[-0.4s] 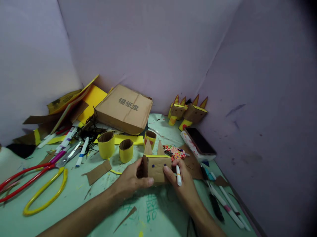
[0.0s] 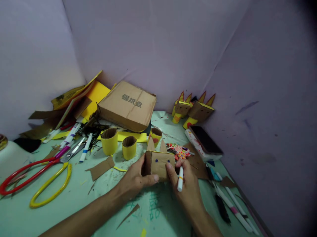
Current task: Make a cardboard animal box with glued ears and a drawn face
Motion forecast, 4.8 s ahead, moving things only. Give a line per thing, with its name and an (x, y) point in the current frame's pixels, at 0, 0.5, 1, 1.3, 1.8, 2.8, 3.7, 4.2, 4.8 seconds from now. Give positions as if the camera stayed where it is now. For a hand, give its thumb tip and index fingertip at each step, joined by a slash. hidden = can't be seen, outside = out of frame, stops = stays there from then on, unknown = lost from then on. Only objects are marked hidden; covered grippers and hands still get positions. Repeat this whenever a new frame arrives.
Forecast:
white marker with red tip: (181, 178) (232, 180) (193, 179) (192, 179) (206, 192) (208, 186) (194, 182) stops
left hand: (161, 178)/(161, 153) (159, 176)/(159, 157) (159, 173)/(156, 154) (164, 171)/(158, 153) (162, 171)/(157, 153) (162, 174)/(158, 154) (166, 176)/(159, 155) stops
right hand: (168, 164)/(175, 169) (237, 164)/(200, 158) (176, 171)/(173, 171) (175, 168)/(169, 168) (182, 175)/(178, 178) (184, 170)/(180, 177) (172, 168)/(171, 178) stops

